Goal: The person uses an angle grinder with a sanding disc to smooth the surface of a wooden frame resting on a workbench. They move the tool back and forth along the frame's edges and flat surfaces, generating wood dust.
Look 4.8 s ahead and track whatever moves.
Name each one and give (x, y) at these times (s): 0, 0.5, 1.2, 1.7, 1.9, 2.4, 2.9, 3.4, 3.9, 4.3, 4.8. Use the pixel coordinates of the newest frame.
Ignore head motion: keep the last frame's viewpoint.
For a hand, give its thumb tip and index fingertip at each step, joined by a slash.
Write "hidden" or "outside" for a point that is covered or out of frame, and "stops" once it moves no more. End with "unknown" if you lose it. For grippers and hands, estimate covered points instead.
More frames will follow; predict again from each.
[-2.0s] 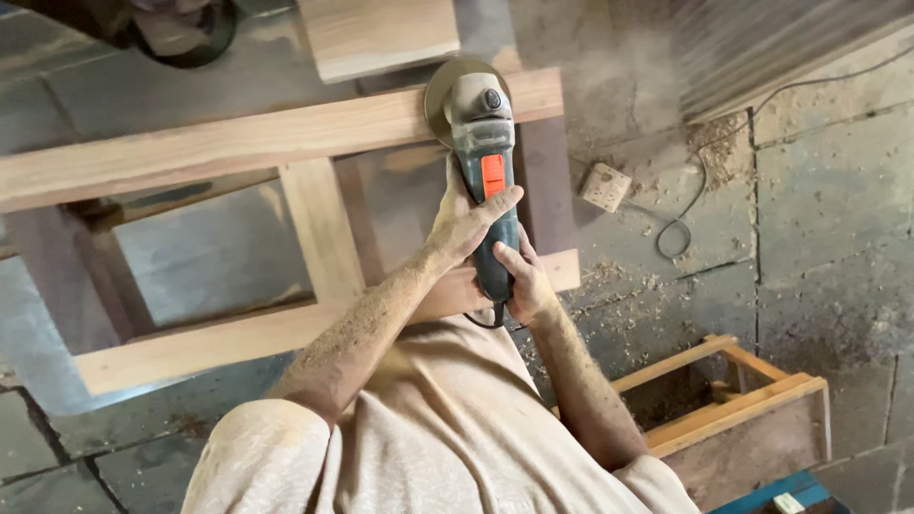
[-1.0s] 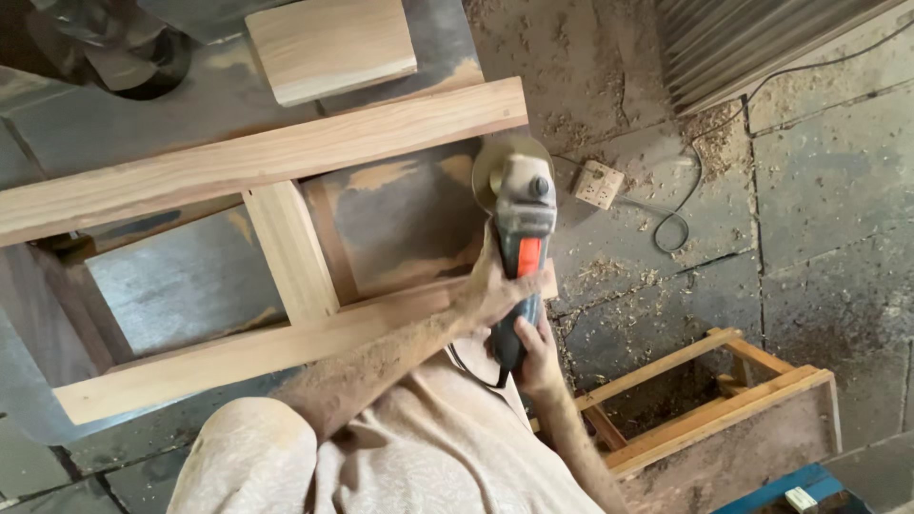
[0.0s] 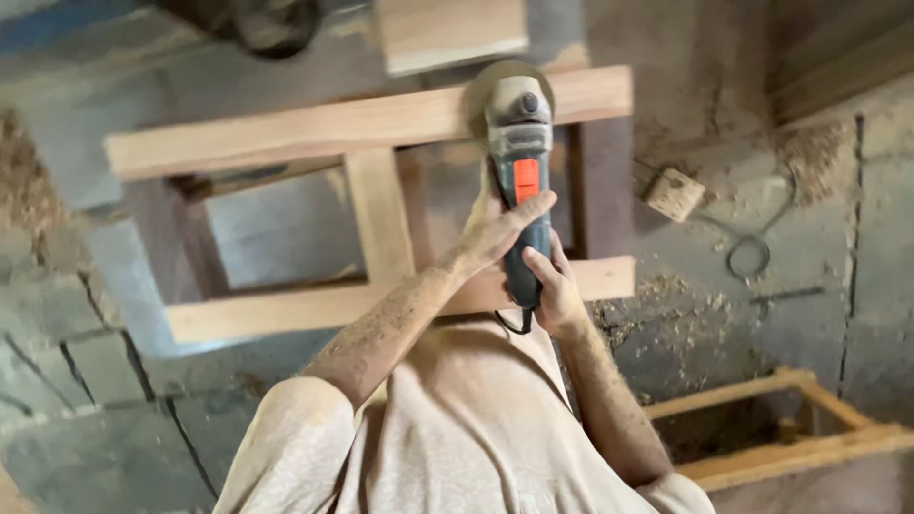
angle grinder with red switch: (520, 171) (406, 186) (206, 226) (253, 232) (312, 228) (474, 215) (619, 209) (438, 218) (176, 251) (209, 225) (322, 218)
left hand: (546, 198)/(513, 155) (420, 206)/(399, 166) (205, 235)/(186, 212) (258, 249)/(235, 218) (323, 247)/(289, 217) (498, 245)/(457, 196) (661, 238)/(614, 166) (456, 243)/(412, 188) (162, 263)/(139, 238) (206, 244)/(173, 213) (328, 237)/(283, 196)
right hand: (529, 253)/(526, 232) (441, 258)/(438, 241) (265, 277)/(274, 249) (302, 293)/(313, 262) (355, 293)/(361, 268) (493, 292)/(492, 268) (623, 277)/(601, 270) (462, 290)/(460, 270) (251, 301)/(261, 269) (264, 291)/(282, 259) (371, 284)/(374, 271)

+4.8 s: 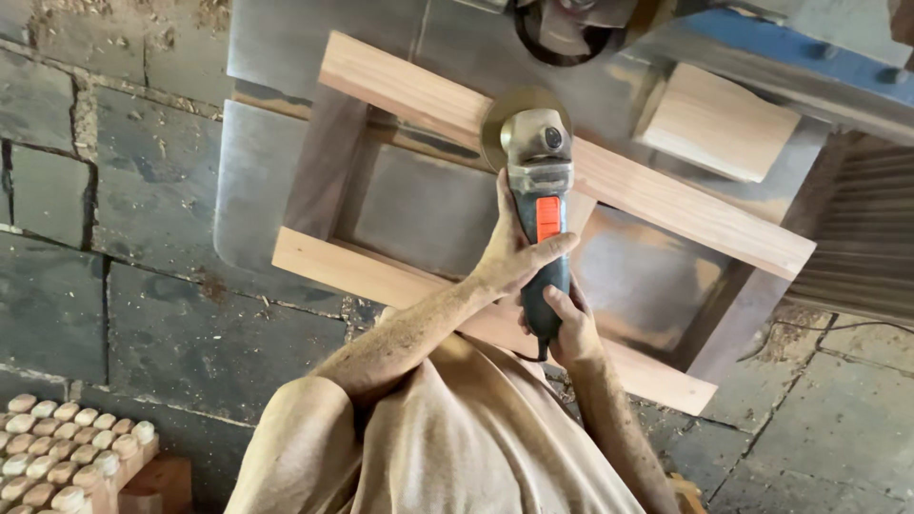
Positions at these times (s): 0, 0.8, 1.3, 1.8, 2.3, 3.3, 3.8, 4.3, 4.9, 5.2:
angle grinder with red switch: (540, 210) (668, 273) (741, 307) (770, 334) (708, 411) (749, 329) (709, 362) (674, 419) (777, 317) (740, 348)
left hand: (570, 239)/(507, 169) (706, 306)/(646, 226) (780, 348)/(734, 260) (808, 378)/(778, 286) (727, 461)/(725, 369) (775, 370)/(760, 277) (733, 403)/(712, 318) (692, 465)/(672, 375) (800, 355)/(777, 263) (761, 391)/(744, 296)
right hand: (551, 289)/(539, 273) (662, 346)/(642, 327) (719, 376)/(692, 354) (735, 396)/(707, 374) (662, 459)/(640, 424) (699, 378)/(681, 360) (669, 408)/(655, 386) (630, 460)/(613, 436) (737, 365)/(708, 345) (702, 395)/(674, 372)

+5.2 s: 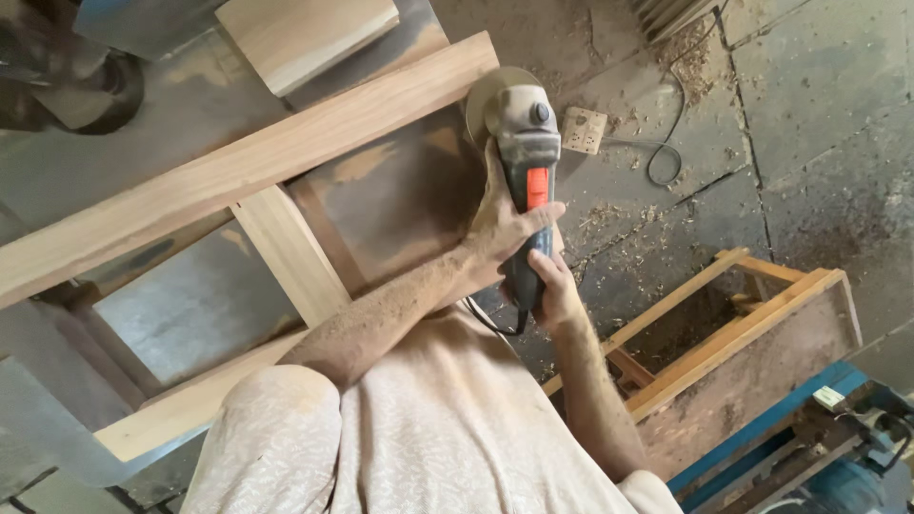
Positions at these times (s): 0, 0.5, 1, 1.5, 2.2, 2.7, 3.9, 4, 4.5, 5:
angle grinder with red switch: (528, 180) (547, 249) (547, 319) (536, 151) (530, 257) (543, 286) (530, 286) (479, 324) (491, 333) (565, 256)
left hand: (562, 208)/(489, 132) (574, 281)/(509, 210) (571, 356)/(516, 276) (566, 176)/(498, 104) (559, 287)/(490, 220) (571, 313)/(507, 246) (565, 319)/(510, 252) (521, 360)/(464, 301) (533, 360)/(467, 291) (599, 291)/(531, 218)
right hand: (533, 252)/(514, 243) (550, 317)/(537, 299) (544, 382)/(532, 358) (532, 221)/(518, 209) (532, 323)/(521, 307) (542, 350)/(531, 325) (549, 365)/(523, 336) (511, 405)/(495, 361) (521, 416)/(505, 368) (571, 335)/(540, 318)

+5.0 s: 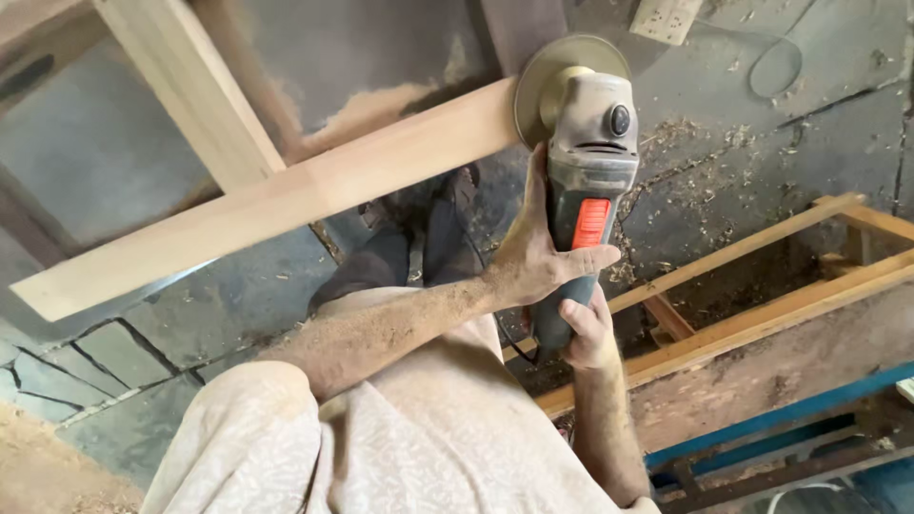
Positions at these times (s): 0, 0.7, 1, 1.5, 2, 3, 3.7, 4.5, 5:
angle grinder with red switch: (583, 200) (495, 190) (315, 256) (160, 261) (378, 190) (495, 115) (466, 125) (426, 126) (552, 96)
left hand: (615, 259)/(544, 140) (517, 248)/(441, 138) (309, 313)/(239, 231) (168, 292)/(110, 253) (412, 226)/(361, 150) (514, 167)/(498, 84) (488, 169)/(471, 90) (458, 163)/(438, 91) (579, 136)/(550, 56)
right hand: (567, 305)/(539, 272) (505, 283)/(491, 254) (380, 321)/(380, 299) (248, 320)/(269, 264) (406, 286)/(410, 233) (455, 221)/(463, 185) (437, 230)/(443, 197) (414, 239)/(420, 207) (528, 201)/(525, 165)

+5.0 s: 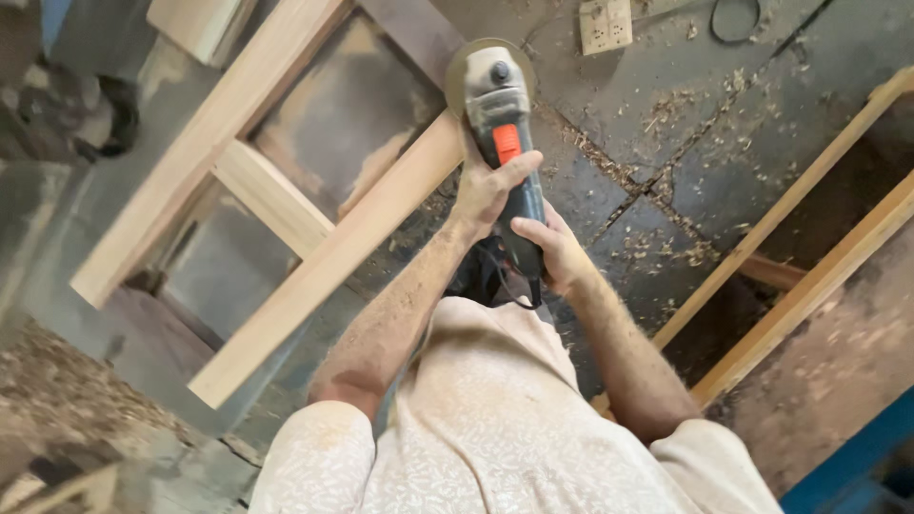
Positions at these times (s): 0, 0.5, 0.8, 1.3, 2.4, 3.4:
angle grinder with red switch: (503, 140) (513, 125) (510, 130) (427, 220) (392, 286) (633, 189)
left hand: (533, 159)/(491, 112) (547, 144)/(483, 90) (546, 140)/(480, 94) (450, 235)/(373, 202) (414, 303)/(352, 286) (682, 218)/(569, 150)
right hand: (517, 222)/(512, 195) (529, 207)/(520, 194) (540, 208)/(528, 199) (485, 271)/(478, 272) (454, 339)/(449, 312) (658, 276)/(631, 252)

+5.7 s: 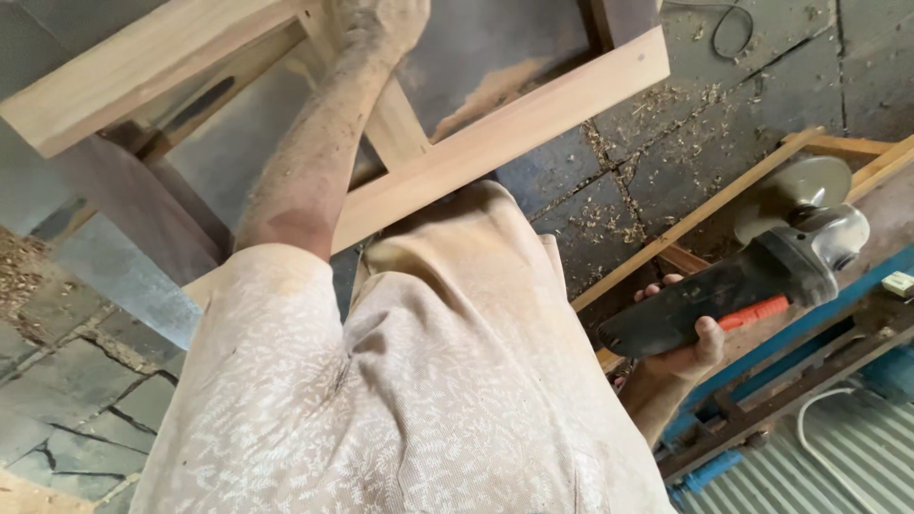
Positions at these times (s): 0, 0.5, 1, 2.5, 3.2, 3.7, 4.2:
angle grinder with red switch: (750, 278) (825, 315) (862, 294) (557, 34) (567, 7) (526, 14) (476, 64)
wooden frame: hidden hidden (450, 72) (141, 447) (67, 480) outside outside
right hand: (707, 322)/(680, 278) (776, 350)/(757, 309) (817, 326)/(793, 285) (599, 107)/(549, 58) (622, 83)/(560, 37) (579, 89)/(521, 47) (527, 121)/(478, 92)

